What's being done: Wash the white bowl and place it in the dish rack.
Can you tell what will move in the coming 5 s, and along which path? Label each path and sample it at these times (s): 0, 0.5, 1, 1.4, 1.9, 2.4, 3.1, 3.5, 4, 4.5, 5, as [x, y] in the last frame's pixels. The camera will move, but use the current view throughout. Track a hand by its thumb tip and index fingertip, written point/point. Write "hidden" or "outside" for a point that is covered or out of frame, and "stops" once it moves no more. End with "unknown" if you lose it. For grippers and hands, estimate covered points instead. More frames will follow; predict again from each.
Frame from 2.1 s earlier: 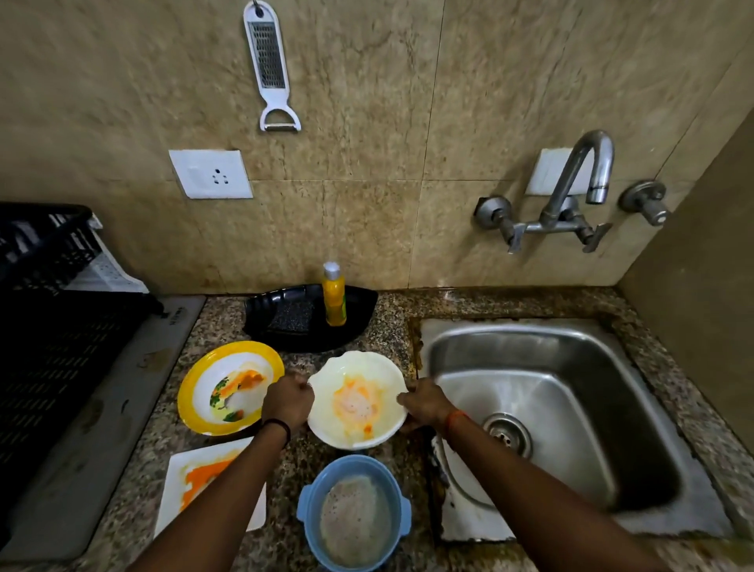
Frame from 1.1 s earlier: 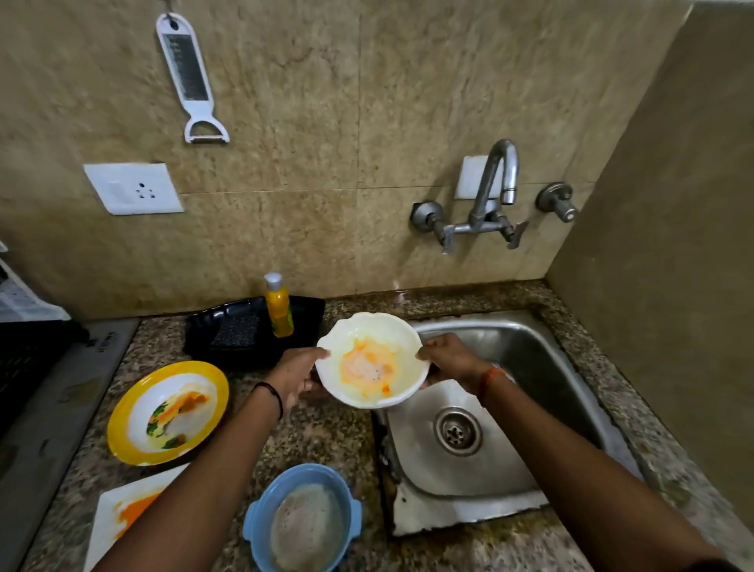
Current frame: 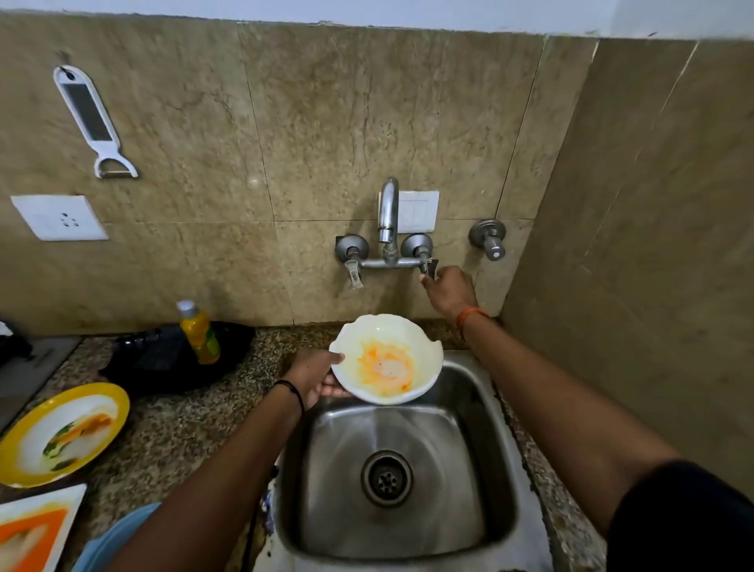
left hand: [344, 360]/[346, 362] [348, 356]/[349, 357] [354, 357]/[355, 357] [350, 360]/[352, 359] [354, 365]/[359, 363] [355, 366]/[359, 363] [353, 357]/[354, 354] [350, 358]/[352, 356] [344, 365]/[347, 365] [345, 373]/[349, 366] [345, 377]/[347, 371]
right hand: [421, 274]/[431, 288] [428, 264]/[438, 273] [386, 325]/[407, 312] [355, 425]/[376, 376] [365, 395]/[389, 356] [376, 376]/[381, 347] [429, 269]/[430, 279] [428, 270]/[425, 281] [369, 428]/[383, 385] [381, 374]/[375, 387] [388, 335]/[377, 342]

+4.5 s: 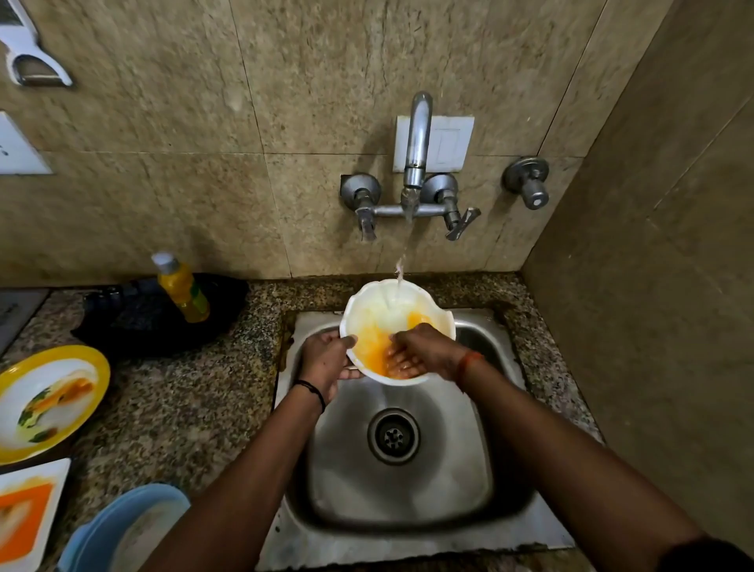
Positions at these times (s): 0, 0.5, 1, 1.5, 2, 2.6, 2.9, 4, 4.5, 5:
white scalloped bowl: [397, 331] [395, 337] [391, 329] [387, 334] [391, 335] [394, 334] [395, 334] [366, 314] [366, 298] [385, 296]
left hand: [355, 340]/[359, 332] [355, 345]/[357, 336] [350, 337]/[353, 330] [348, 339]/[350, 329] [351, 337]/[355, 331] [353, 338]/[355, 328] [350, 339]/[356, 334] [326, 315]/[328, 316] [349, 334]/[343, 322] [372, 332]/[365, 322]
right hand: [396, 341]/[390, 355] [403, 296]/[391, 305] [402, 299]/[385, 301] [402, 308]/[386, 306] [401, 321]/[410, 319] [398, 320]/[386, 324] [375, 326]/[359, 336] [395, 339]/[391, 325] [412, 293]/[429, 275] [423, 311]/[420, 296]

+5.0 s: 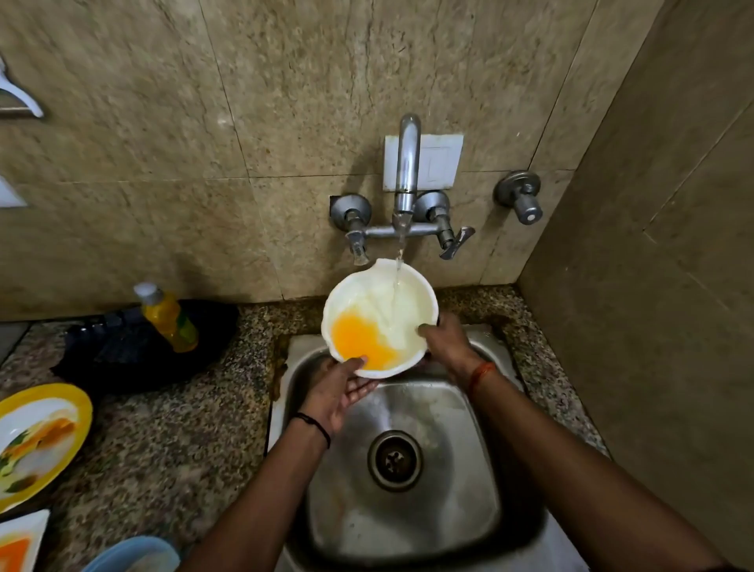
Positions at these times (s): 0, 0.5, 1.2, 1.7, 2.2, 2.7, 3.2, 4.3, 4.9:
white scalloped bowl: [379, 318] [394, 338] [372, 347] [387, 352] [381, 357] [379, 352] [386, 348] [390, 358] [397, 360]
left hand: [368, 358]/[360, 346] [354, 360]/[355, 353] [332, 353]/[329, 348] [340, 350]/[339, 359] [335, 360]/[339, 363] [335, 365]/[337, 359] [345, 365]/[349, 357] stops
right hand: [420, 332]/[415, 317] [426, 310]/[418, 294] [420, 345]/[418, 325] [433, 352]/[425, 350] [368, 373]/[380, 327] [363, 430]/[386, 367] [348, 435]/[357, 379] [397, 350]/[387, 348] [386, 351]/[374, 357]

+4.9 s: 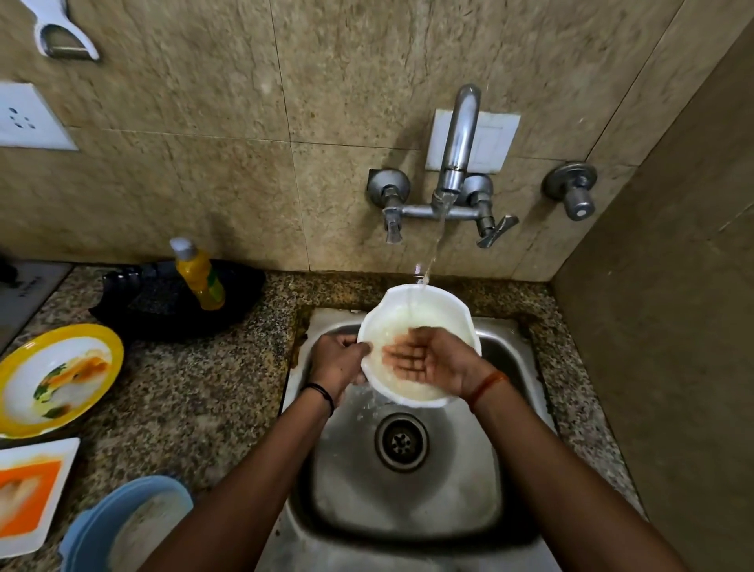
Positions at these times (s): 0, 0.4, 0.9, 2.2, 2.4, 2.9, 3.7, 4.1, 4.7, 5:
white scalloped bowl: [418, 344] [413, 347] [413, 343] [412, 341] [415, 334] [409, 324] [426, 331] [433, 327] [431, 330] [430, 320]
left hand: [368, 346]/[373, 339] [367, 351]/[369, 343] [364, 344]/[365, 335] [367, 331]/[378, 327] [373, 311]/[384, 311] [366, 310]/[381, 306] [397, 309]/[393, 294] [417, 307]/[411, 297] [395, 302]/[399, 312] [397, 290]/[399, 315]
right hand: [408, 334]/[395, 338] [401, 351]/[398, 363] [451, 353]/[448, 347] [474, 353]/[448, 308] [462, 351]/[458, 305] [458, 329]/[444, 327] [466, 327]/[449, 317] [471, 338]/[456, 326] [468, 342]/[459, 327] [448, 331]/[455, 307]

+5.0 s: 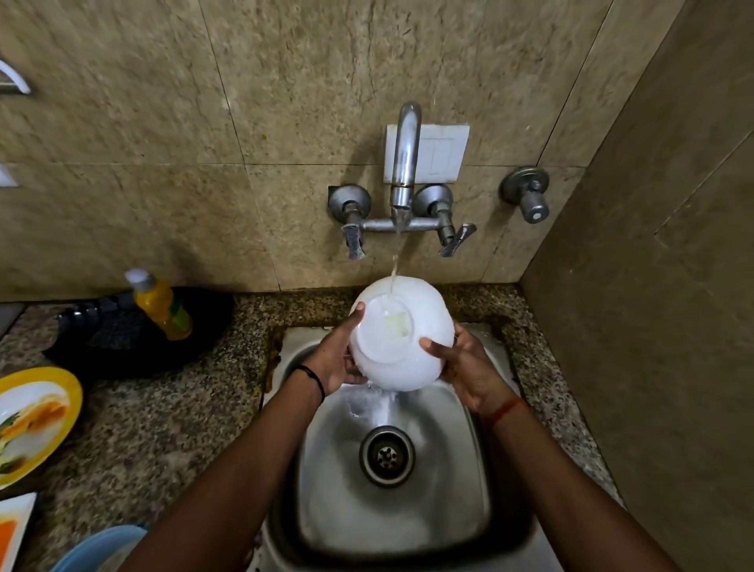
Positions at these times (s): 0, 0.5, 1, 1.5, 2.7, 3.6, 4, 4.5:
white scalloped bowl: [401, 333] [386, 332] [400, 332] [392, 334] [370, 355] [348, 359] [363, 366] [390, 343]
left hand: [365, 305]/[372, 329] [368, 325]/[379, 334] [375, 332]/[382, 325] [365, 344]/[375, 328] [337, 343]/[348, 337] [305, 349]/[324, 340] [326, 348]/[340, 352] [387, 336]/[389, 347]
right hand: [418, 342]/[424, 317] [394, 368]/[374, 346] [448, 229]/[442, 248] [435, 310]/[450, 294] [437, 371]/[388, 322] [378, 315]/[377, 331] [388, 330]/[377, 331] [392, 381]/[384, 358]

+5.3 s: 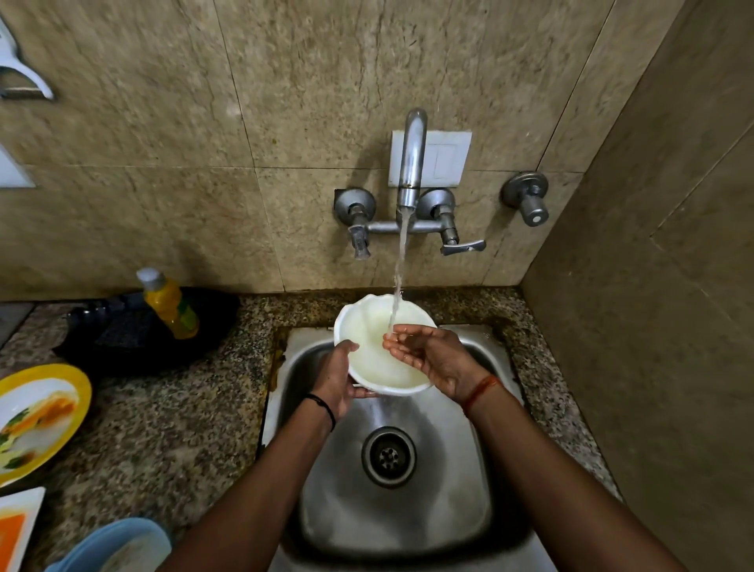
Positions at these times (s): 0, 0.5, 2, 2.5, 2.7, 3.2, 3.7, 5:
white scalloped bowl: [386, 344] [398, 337] [391, 328] [394, 337] [402, 334] [395, 334] [393, 330] [446, 329]
left hand: [361, 347]/[365, 347] [367, 338]/[369, 338] [365, 347]/[372, 331] [336, 331]/[351, 336] [373, 323]/[372, 323] [418, 319]/[405, 294] [416, 316]/[411, 297] [434, 418]/[464, 359]
right hand: [399, 340]/[391, 330] [452, 245]/[439, 253] [430, 351]/[427, 329] [448, 351]/[424, 316] [448, 350]/[431, 312] [457, 255]/[449, 257] [444, 241]/[453, 248] [479, 340]/[479, 283]

